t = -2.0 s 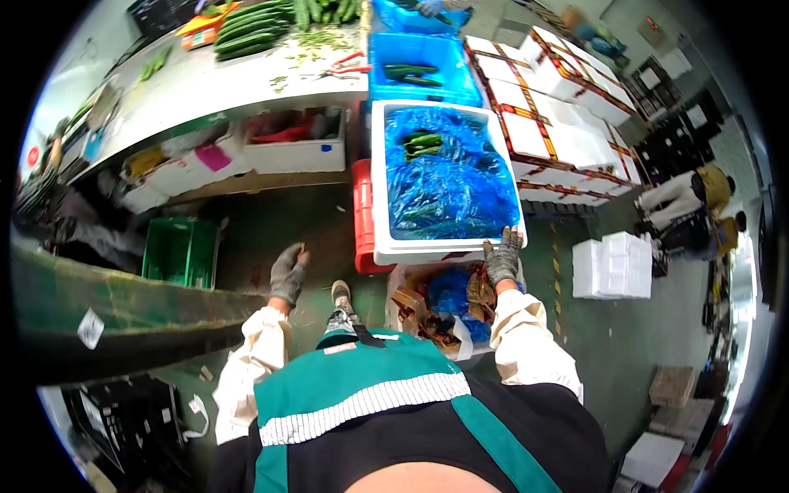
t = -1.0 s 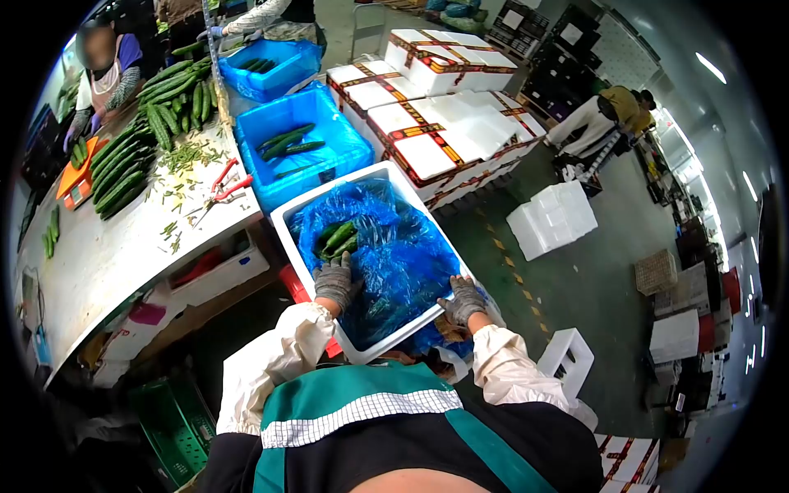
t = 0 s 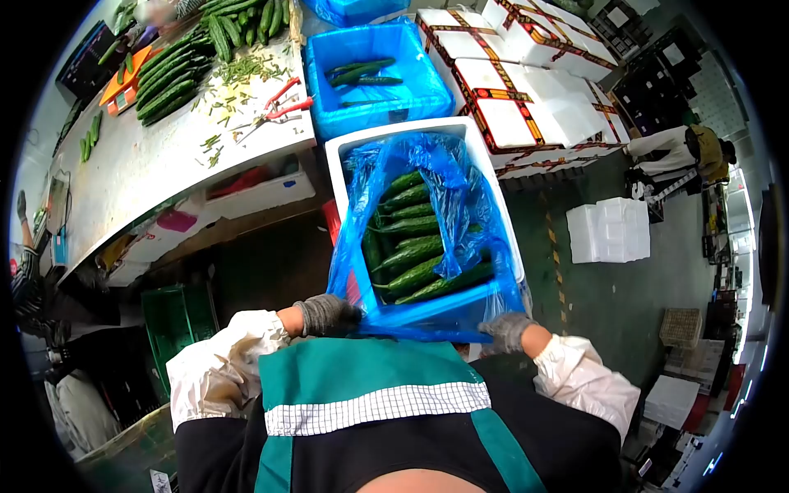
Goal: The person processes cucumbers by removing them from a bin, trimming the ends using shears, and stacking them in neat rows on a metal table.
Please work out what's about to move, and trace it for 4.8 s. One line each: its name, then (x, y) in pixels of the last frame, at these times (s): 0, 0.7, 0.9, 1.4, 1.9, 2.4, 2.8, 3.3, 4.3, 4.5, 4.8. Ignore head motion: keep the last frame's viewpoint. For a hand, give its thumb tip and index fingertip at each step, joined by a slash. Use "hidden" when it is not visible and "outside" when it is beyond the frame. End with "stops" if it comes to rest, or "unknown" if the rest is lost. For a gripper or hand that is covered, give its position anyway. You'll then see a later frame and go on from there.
blue plastic box liner: (422, 234) (413, 233) (412, 226) (431, 226) (422, 214) (417, 209) (411, 229) (415, 213) (419, 225) (416, 227) (424, 219)
left hand: (355, 328)/(355, 320) (320, 272)/(325, 263) (337, 222)/(340, 210) (378, 202)/(391, 184) (327, 151)/(330, 135) (320, 163)/(314, 156) (325, 215)/(324, 216) (312, 215)/(303, 198) (371, 326)/(371, 284) (356, 320)/(352, 280) (338, 290)/(335, 261)
right hand: (486, 354)/(482, 329) (522, 279)/(525, 285) (458, 272)/(494, 233) (529, 190)/(531, 192) (537, 131)/(538, 135) (535, 115)/(532, 119) (495, 167)/(497, 172) (536, 198)/(545, 196) (506, 291)/(519, 275) (499, 302)/(504, 297) (533, 271)/(545, 266)

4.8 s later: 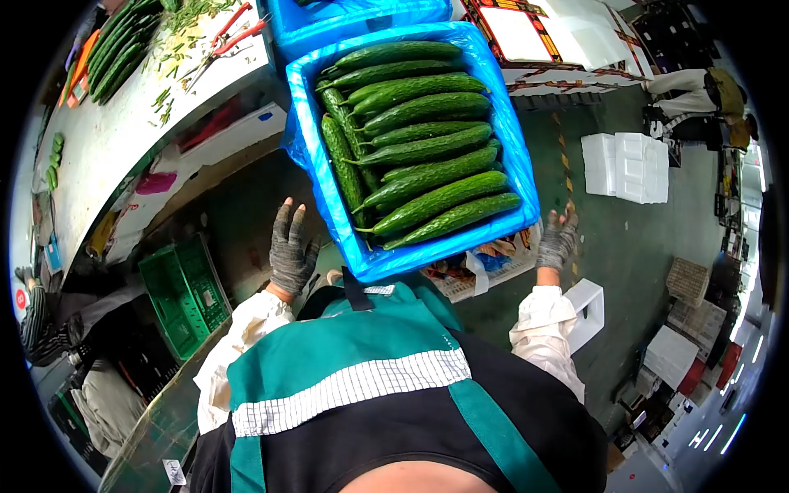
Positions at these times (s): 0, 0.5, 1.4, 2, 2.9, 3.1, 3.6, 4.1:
pair of cucumbers: (446, 212) (446, 212) (446, 212) (476, 202) (364, 24) outside outside (118, 56)
single long cucumber: hidden hidden hidden hidden (474, 228) (465, 217) (325, 41) (222, 12)
left hand: (315, 239)/(304, 207) (419, 230)/(427, 182) (413, 222)/(453, 166) (414, 220)/(453, 157) (302, 28)/(372, 43) (259, 18)/(335, 14) (204, 20)/outside (124, 71)/(132, 59)
right hand: (551, 210)/(565, 204) (483, 197)/(510, 178) (493, 202)/(523, 199) (449, 243)/(472, 238) (469, 224)/(486, 230) (464, 224)/(457, 223) (318, 59)/(323, 63) (234, 10)/(221, 22)

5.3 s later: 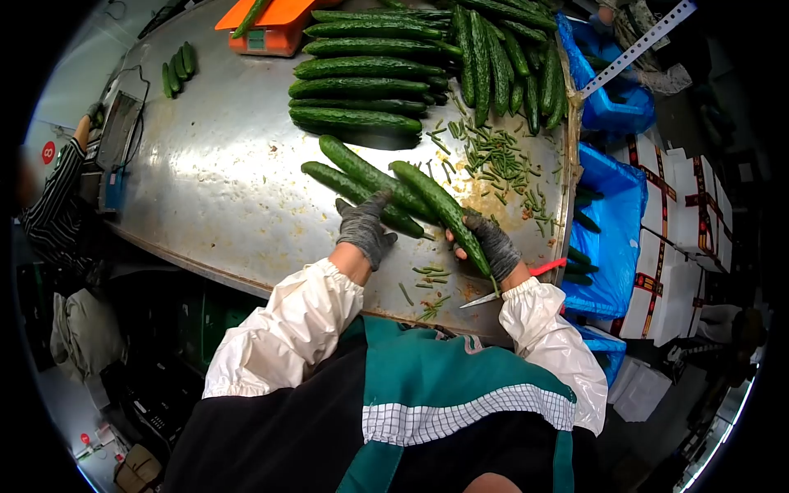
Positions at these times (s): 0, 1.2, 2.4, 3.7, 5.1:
red-handled shears: (505, 291) (512, 289) (515, 281) (503, 247) (488, 287)
single long cucumber: (444, 212) (402, 171) (438, 220) (400, 153) (345, 231)
left hand: (390, 189)/(347, 194) (415, 194)/(419, 167) (438, 251)/(446, 218) (414, 142)/(421, 136) (348, 224)/(360, 214)
right hand: (466, 216)/(450, 221) (523, 299)/(532, 273) (510, 309)/(525, 290) (493, 278)/(522, 257) (445, 173)/(449, 154)

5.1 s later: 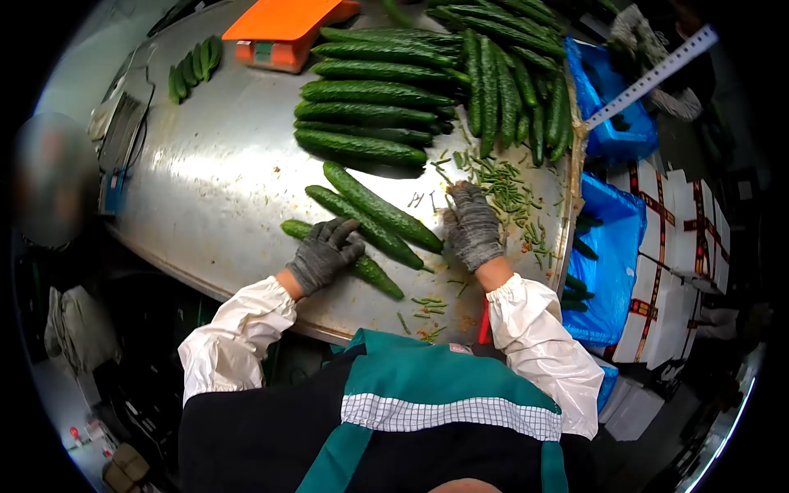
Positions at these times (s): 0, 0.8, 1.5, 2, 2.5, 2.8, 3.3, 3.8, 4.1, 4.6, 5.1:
red-handled shears: (485, 320) (485, 320) (485, 320) (485, 320) (485, 320) (501, 281) (498, 276) (486, 288) (467, 283) (457, 274) (451, 264)
pair of cucumbers: (374, 217) (358, 216) (366, 219) (367, 214) (372, 216) (373, 214) (393, 227) (396, 218) (397, 212) (394, 212) (391, 211)
single long cucumber: (345, 256) (349, 257) (357, 259) (357, 259) (357, 259) (357, 259) (357, 259) (368, 242) (374, 234) stops
left hand: (349, 252)/(362, 244) (295, 200)/(297, 178) (291, 180)/(291, 180) (310, 177)/(311, 171) (318, 178)/(318, 171) (453, 209)/(451, 196) (373, 277)/(422, 228) (387, 259)/(425, 213) (394, 251)/(425, 202) unknown
right hand: (448, 207)/(453, 188) (380, 215)/(384, 196) (384, 202)/(385, 200) (383, 199)/(382, 195) (433, 196)/(431, 190) (505, 303)/(523, 292) (488, 322)/(508, 304) (491, 326)/(503, 303) (475, 324)/(471, 301) (463, 310)/(457, 297) (454, 300)/(459, 286)

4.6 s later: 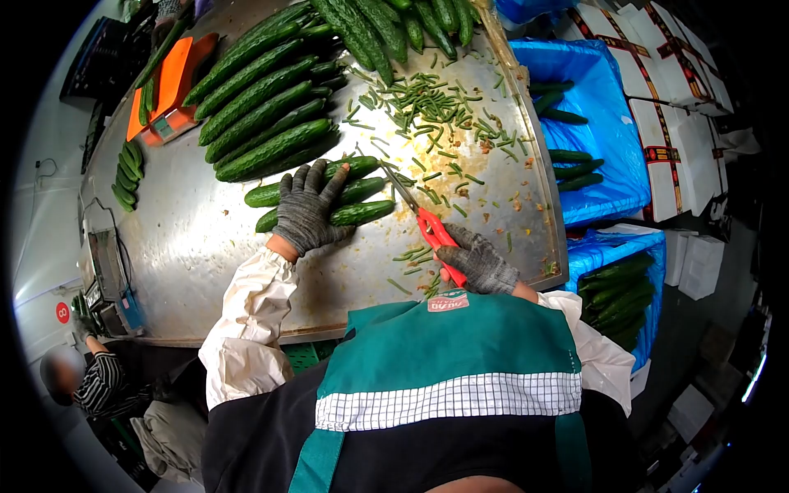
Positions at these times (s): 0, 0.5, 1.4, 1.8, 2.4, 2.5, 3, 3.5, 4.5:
red-handled shears: (420, 214) (412, 207) (429, 222) (429, 218) (474, 179) (478, 182) (476, 171) stops
pair of cucumbers: (316, 192) (314, 194) (315, 195) (312, 194) (298, 185) (299, 184) (301, 172) hidden hidden
single long cucumber: (340, 216) (343, 216) (346, 217) (349, 217) (319, 216) (316, 214) (314, 201) hidden hidden
right hand: (437, 251)/(432, 237) (425, 244)/(431, 225) (447, 270)/(438, 241) (443, 254)/(447, 234) (485, 222)/(498, 183) (482, 223)/(491, 189) (604, 287)/(627, 285) (600, 351)/(603, 357) (616, 335)/(602, 341)

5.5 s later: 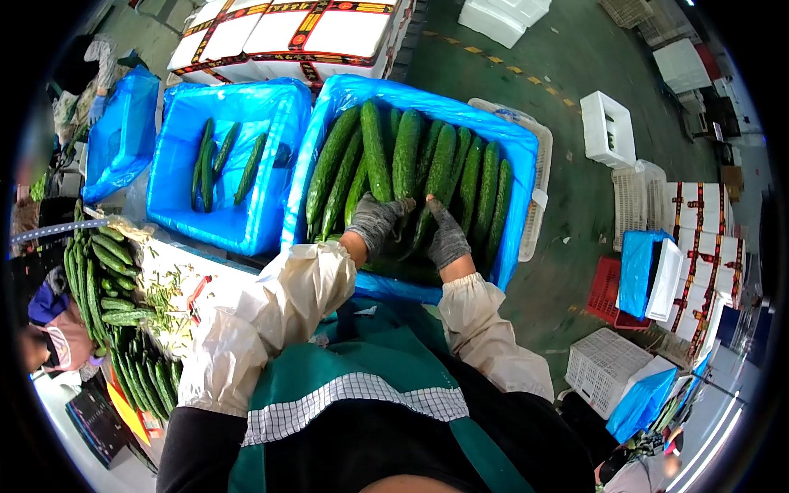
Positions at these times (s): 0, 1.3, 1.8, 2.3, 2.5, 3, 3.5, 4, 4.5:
bunch of cucumbers: (390, 160) (235, 451) (253, 430) (246, 423) (248, 425) (256, 432) stops
bunch of cucumbers: (440, 175) (193, 442) (215, 438) (215, 426) (218, 423) stops
left hand: (417, 198)/(397, 201) (238, 447)/(242, 434) (251, 428)/(255, 420) (237, 422)/(251, 413) (242, 427)/(259, 430) (227, 451)/(232, 446) (225, 440)/(230, 438) (219, 438)/(225, 435) (217, 430)/(219, 428)
right hand: (418, 209)/(423, 198) (221, 445)/(218, 434) (233, 432)/(225, 414) (222, 414)/(203, 394) (224, 412)/(201, 395) (233, 414)/(206, 398) stops

